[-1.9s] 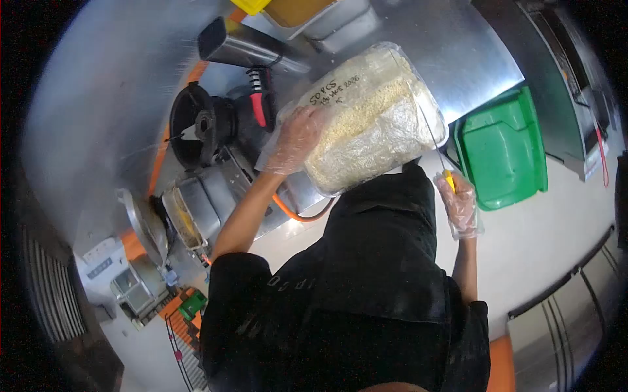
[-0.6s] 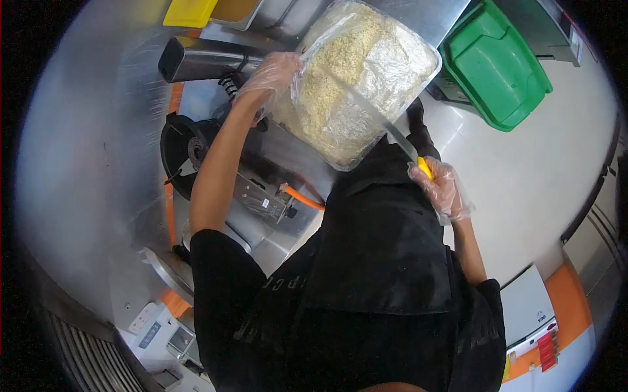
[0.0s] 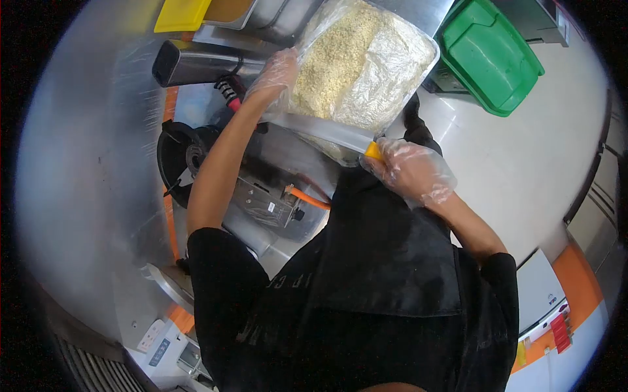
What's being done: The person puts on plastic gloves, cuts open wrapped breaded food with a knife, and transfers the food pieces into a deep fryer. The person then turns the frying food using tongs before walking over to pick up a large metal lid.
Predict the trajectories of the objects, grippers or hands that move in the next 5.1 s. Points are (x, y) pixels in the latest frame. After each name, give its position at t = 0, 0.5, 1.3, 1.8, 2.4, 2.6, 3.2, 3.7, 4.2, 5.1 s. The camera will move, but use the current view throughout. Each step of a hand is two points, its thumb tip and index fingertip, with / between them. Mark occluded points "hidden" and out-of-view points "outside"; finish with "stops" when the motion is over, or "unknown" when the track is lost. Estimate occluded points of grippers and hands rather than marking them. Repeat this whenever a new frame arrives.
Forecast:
yellow-handled knife: (339, 137) (322, 135) (308, 136) (283, 118) (294, 119) (289, 110) (434, 53) (422, 42) (385, 25) outside
clear plastic wrap: (358, 78) (357, 75) (351, 70) (349, 63) (346, 60) (347, 58) (347, 75) (357, 68) (368, 49) (371, 30)
left hand: (293, 58)/(294, 57) (293, 58)/(298, 54) (283, 50)/(288, 44) (285, 38)/(286, 40) (281, 37)/(283, 36) (278, 34)/(280, 36) (314, 35)/(300, 35) (334, 11)/(330, 7) outside (391, 56)/(369, 44)
right hand: (370, 162)/(387, 155) (345, 158)/(365, 155) (328, 157)/(351, 152) (294, 138)/(314, 139) (305, 140)/(327, 140) (305, 130)/(324, 131) (462, 105)/(469, 108) (441, 60)/(438, 76) (403, 24)/(417, 56) (456, 17)/(452, 24)

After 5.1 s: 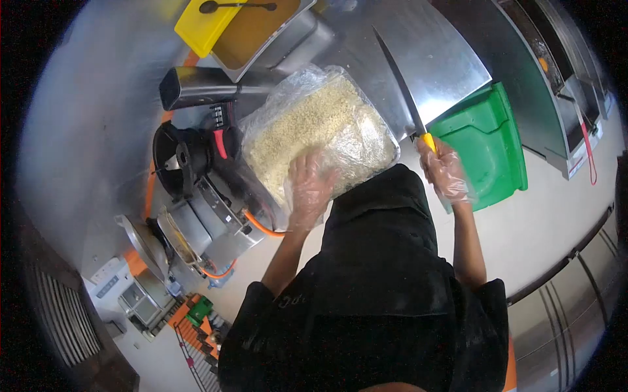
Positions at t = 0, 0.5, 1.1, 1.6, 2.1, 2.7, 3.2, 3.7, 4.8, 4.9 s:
yellow-handled knife: (412, 108) (378, 78) stops
clear plastic wrap: (324, 145) (336, 189) (335, 191) (330, 192) (334, 195) (340, 192) stops
left hand: (338, 165)/(324, 149) (346, 211)/(349, 202) (328, 215)/(319, 205) (299, 212)/(307, 214) (300, 221)/(307, 228) (297, 224)/(304, 223) (264, 191)/(249, 180) (261, 186)/(248, 174) (233, 181)/(242, 158) (234, 184)/(243, 160)
right hand: (423, 145)/(418, 146) (391, 110)/(399, 97) (290, 160)/(283, 147) (280, 201)/(275, 194) (276, 194)/(275, 184) (275, 176)/(261, 166) (275, 170)/(271, 163) (276, 175)/(263, 167) (271, 180)/(255, 181) (272, 187)/(256, 186)

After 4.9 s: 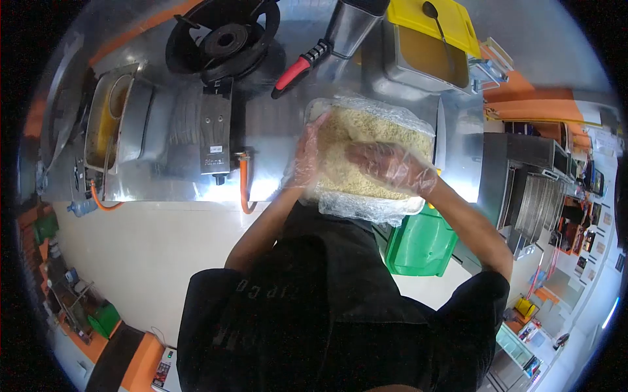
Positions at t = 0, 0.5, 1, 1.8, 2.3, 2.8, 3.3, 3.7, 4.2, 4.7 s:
bunch of breaded food pieces: hidden hidden (388, 165) (401, 152) (400, 154) (401, 155) (520, 185) (553, 198) (533, 187) (533, 187)
left hand: (310, 127)/(327, 115) (342, 149)/(341, 127) (355, 147)/(337, 123) (352, 137)/(347, 125) (355, 157)/(343, 143) (339, 171)/(344, 173) (325, 174)/(319, 169) (355, 174)/(335, 166) (332, 193)/(321, 177) (376, 188)/(368, 170)
right hand: (367, 170)/(349, 154) (410, 177)/(407, 160) (404, 183)/(408, 161) (412, 169)/(419, 154) (421, 173)/(426, 160) (418, 173)/(424, 159) (531, 199)/(536, 191) (553, 198)/(555, 197) (557, 189)/(559, 189) (450, 182)/(440, 158)

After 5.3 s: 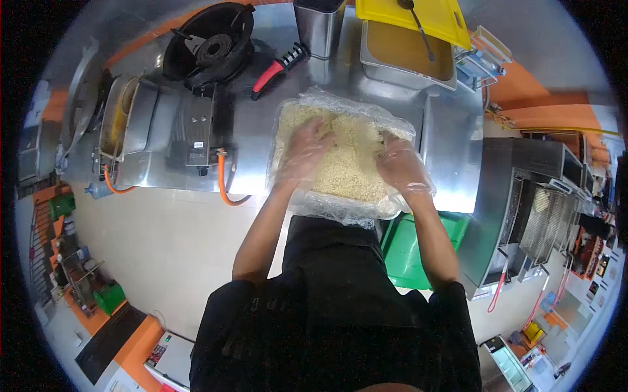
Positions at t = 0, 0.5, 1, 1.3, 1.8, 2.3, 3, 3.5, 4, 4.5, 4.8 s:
bunch of breaded food pieces: hidden hidden hidden hidden (367, 145) (349, 140) (355, 141) (549, 225) (538, 222) stops
left hand: (333, 135)/(322, 120) (348, 128)/(340, 122) (355, 130)/(343, 118) (356, 131)/(349, 121) (337, 146)/(319, 135) (336, 142)/(326, 138) (304, 145)/(301, 138) (354, 144)/(353, 141) (374, 148)/(363, 144) (360, 149)/(344, 135) (362, 157)/(354, 140)
right hand: (379, 156)/(385, 132) (391, 175)/(398, 166) (401, 169)/(400, 162) (399, 165)/(403, 158) (389, 163)/(397, 145) (364, 151)/(381, 133) (375, 160)/(382, 145) (556, 229)/(551, 223) (547, 225)/(546, 223) (516, 191)/(509, 181) (415, 171)/(400, 158)

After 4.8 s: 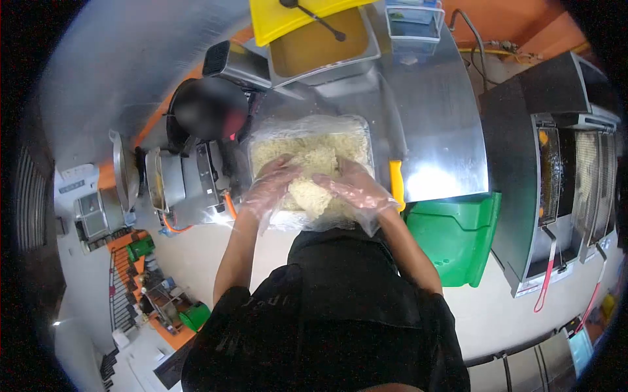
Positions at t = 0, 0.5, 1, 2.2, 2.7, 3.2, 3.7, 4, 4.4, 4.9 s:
bunch of breaded food pieces: (313, 181) (289, 160) (342, 164) (581, 211) stops
bunch of breaded food pieces: hidden hidden hidden hidden hidden hidden hidden (287, 149) (273, 160) (265, 164)
left hand: (294, 173)/(292, 157) (266, 168)/(260, 150) (275, 154)/(277, 147) (295, 163)/(294, 146) (319, 155)/(307, 141) (309, 142)/(309, 143) (304, 143)/(306, 145) (285, 153)/(289, 154) (275, 173)/(275, 167) (265, 169)/(257, 148)
right hand: (320, 177)/(326, 162) (288, 170)/(295, 157) (349, 173)/(367, 149) (607, 204)/(604, 190) (330, 174)/(340, 158) (307, 165)/(328, 153) (317, 156)/(330, 145) (304, 160)/(318, 144) (281, 174)/(292, 159) (279, 164)/(278, 155)

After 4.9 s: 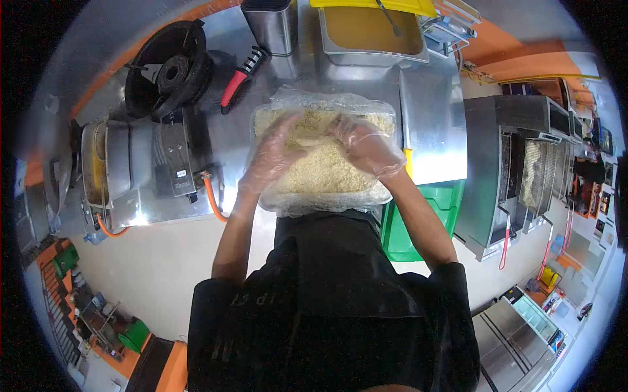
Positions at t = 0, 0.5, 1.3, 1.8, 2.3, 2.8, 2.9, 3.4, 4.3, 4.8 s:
bunch of breaded food pieces: (310, 137) (316, 137) (317, 138) (317, 131) (320, 136) (322, 153) (331, 151) (373, 147) (551, 177) (542, 171)
left hand: (307, 144)/(301, 117) (318, 143)/(317, 129) (308, 148)/(303, 139) (306, 141)/(305, 128) (305, 146)/(311, 133) (322, 136)/(318, 131) (331, 136)/(327, 132) (359, 144)/(350, 134) (275, 166)/(282, 147) (324, 130)/(315, 122)
right hand: (333, 139)/(331, 129) (373, 129)/(364, 121) (381, 122)/(379, 121) (355, 143)/(355, 126) (361, 152)/(355, 133) (367, 149)/(376, 137) (368, 149)/(374, 140) (377, 154)/(388, 133) (555, 179)/(552, 176) (540, 174)/(538, 176)

